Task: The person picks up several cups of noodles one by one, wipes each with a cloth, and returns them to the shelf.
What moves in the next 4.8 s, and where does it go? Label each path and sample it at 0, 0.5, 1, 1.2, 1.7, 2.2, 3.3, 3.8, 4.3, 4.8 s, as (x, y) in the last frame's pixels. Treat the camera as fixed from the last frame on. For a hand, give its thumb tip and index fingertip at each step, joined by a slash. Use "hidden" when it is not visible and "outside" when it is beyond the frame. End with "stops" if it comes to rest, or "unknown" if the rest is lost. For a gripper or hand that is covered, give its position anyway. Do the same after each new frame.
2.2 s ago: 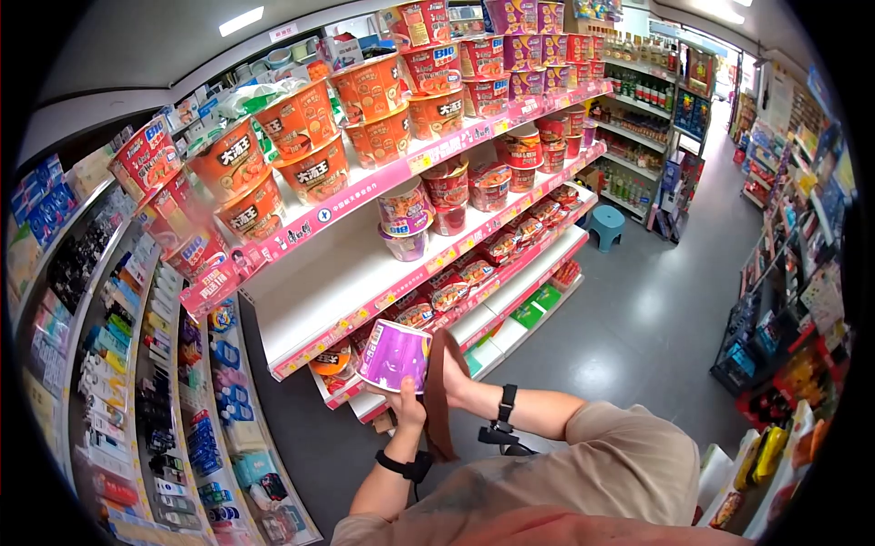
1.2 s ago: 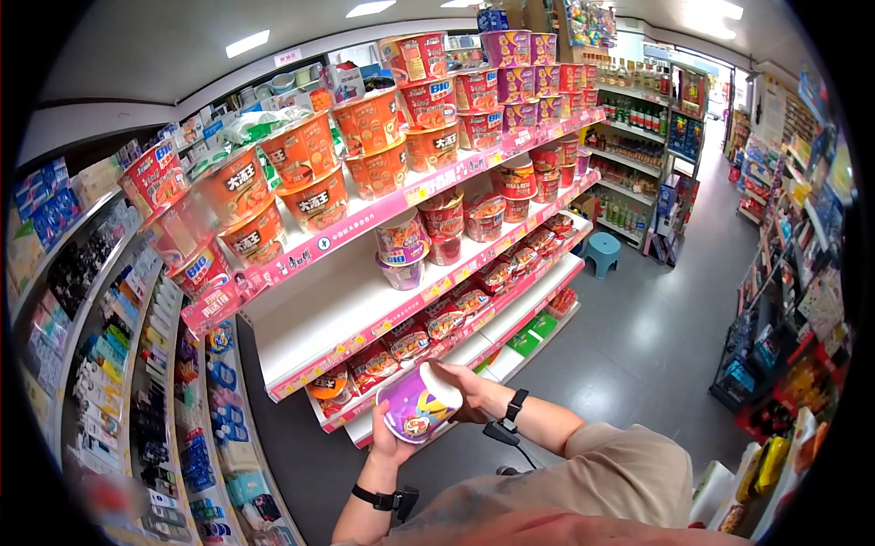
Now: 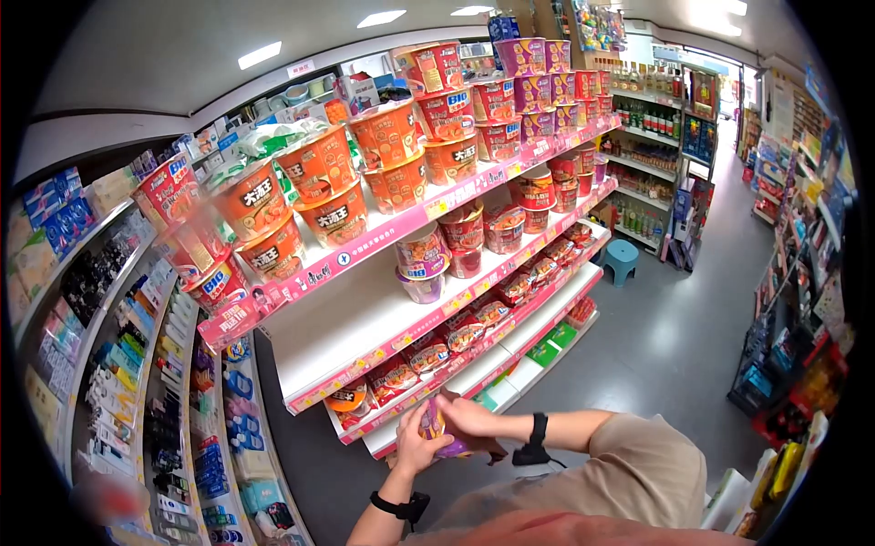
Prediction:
light purple noodle cup: (437, 429) (425, 417) (415, 419) (397, 391) (420, 385) (426, 392) (443, 406) (463, 390) (441, 338) hidden
brown cloth: (468, 431) (445, 381) (428, 393) (426, 388) (462, 381) (463, 390) (480, 421) (525, 400) (609, 441) (580, 457)
left hand: (454, 440)/(428, 402) (434, 418)/(412, 389) (417, 406)/(399, 382) (405, 400)/(384, 378) (418, 413)/(403, 387) (424, 417)/(393, 395) (407, 406)/(445, 397) (443, 378)/(455, 378) (447, 338)/(417, 322) (432, 322)/(416, 312)
right hand: (434, 398)/(438, 420) (436, 410)/(436, 391) (419, 434)/(414, 392) (406, 438)/(404, 388) (467, 361)/(429, 360) (468, 349)/(423, 363) (475, 366)/(440, 381) (542, 372)/(520, 384) (621, 420)/(608, 432) (598, 441)/(590, 448)

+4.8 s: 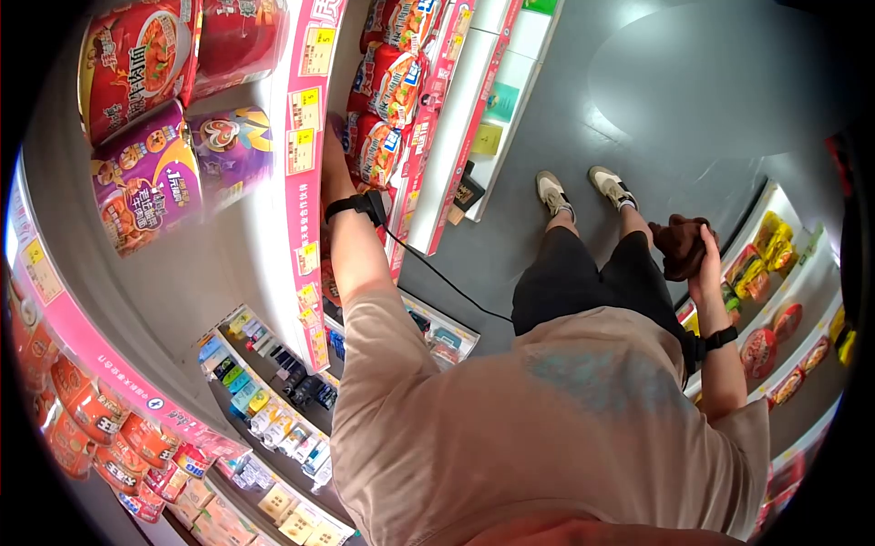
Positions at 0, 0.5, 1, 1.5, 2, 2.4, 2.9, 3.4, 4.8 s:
brown cloth: (680, 246) (670, 225) (710, 207) (721, 218) (734, 231) (660, 332) (381, 513) (442, 469) (465, 483)
purple BIG noodle cup: (146, 179) (146, 179) (159, 186) (181, 216) (205, 245) (407, 367) (468, 455) (427, 437) (398, 425)
left hand: (334, 118)/(303, 125) (400, 154)/(373, 146) (169, 263)/(124, 303) unknown
right hand: (705, 226)/(692, 221) (702, 199)/(689, 192) (731, 175)/(718, 173) unknown

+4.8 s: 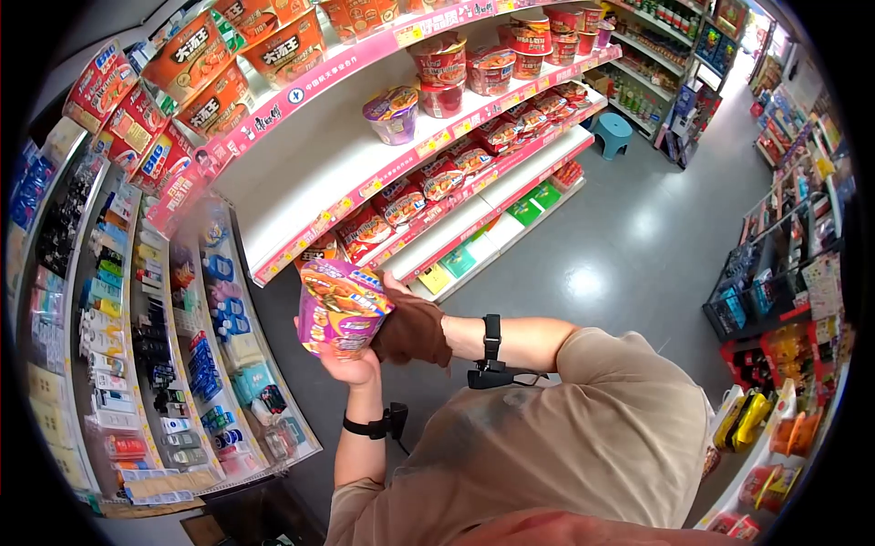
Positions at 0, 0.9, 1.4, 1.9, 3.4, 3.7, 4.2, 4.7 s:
brown cloth: (409, 329) (441, 305) (438, 301) (449, 310) (459, 321) (457, 297) (455, 334) (445, 268)
purple BIG noodle cup: (342, 306) (380, 299) (377, 292) (388, 291) (392, 308) (397, 299) (391, 279) (420, 315)
left hand: (321, 340)/(305, 311) (382, 317)/(330, 292) (396, 309)/(328, 309) (417, 309)/(343, 310) (364, 344)/(359, 298) (410, 364)/(350, 297) (425, 322)/(342, 295) (423, 371)/(367, 303)
right hand: (380, 276)/(344, 298) (406, 261)/(383, 285) (409, 259)/(385, 270) (394, 312)/(378, 287) (420, 271)/(395, 288) (407, 296)/(394, 271) (423, 280)/(399, 280) (410, 266)/(389, 275)

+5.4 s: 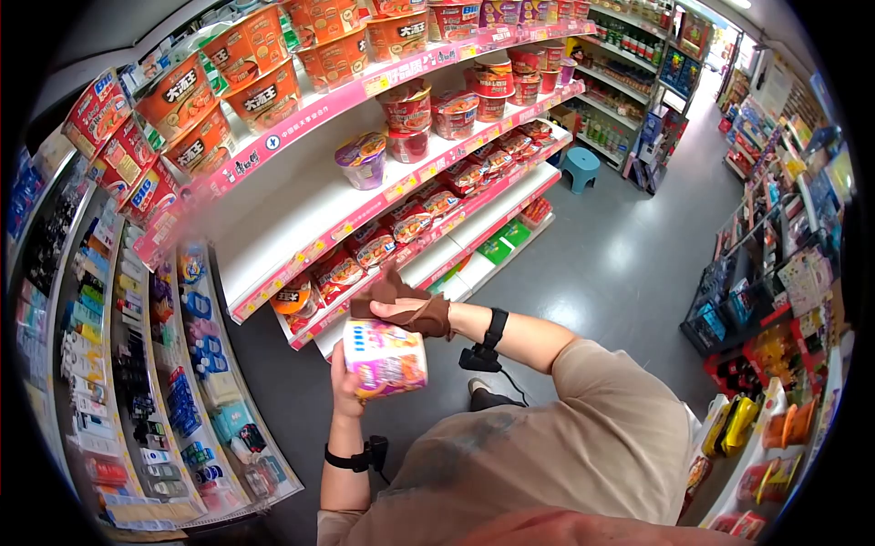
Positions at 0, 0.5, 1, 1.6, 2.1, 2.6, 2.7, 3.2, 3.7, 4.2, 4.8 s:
brown cloth: (403, 303) (392, 326) (406, 331) (418, 345) (446, 315) (523, 304) (539, 295) (537, 274) (561, 257) (629, 229) (643, 210)
purple BIG noodle cup: (384, 358) (386, 365) (353, 329) (350, 301) (393, 306) (498, 288) (506, 279) (523, 236) (563, 219) (626, 198) (638, 184)
left hand: (357, 373)/(359, 337) (379, 387)/(349, 331) (315, 352)/(325, 321) (391, 325)/(323, 324) (423, 334)/(364, 312) (493, 329)/(494, 265) (504, 315)/(508, 252) (508, 250)/(512, 202) (480, 133)/(446, 98) (482, 112)/(447, 104) (494, 106)/(470, 93)
right hand: (370, 304)/(365, 329) (370, 353)/(359, 337) (362, 344)/(354, 319) (374, 315)/(371, 314) (422, 276)/(402, 300) (505, 264)/(476, 279) (531, 254)/(494, 271) (561, 234)/(521, 227) (600, 218)/(562, 219) (657, 199)/(631, 197) (668, 184)/(642, 183)

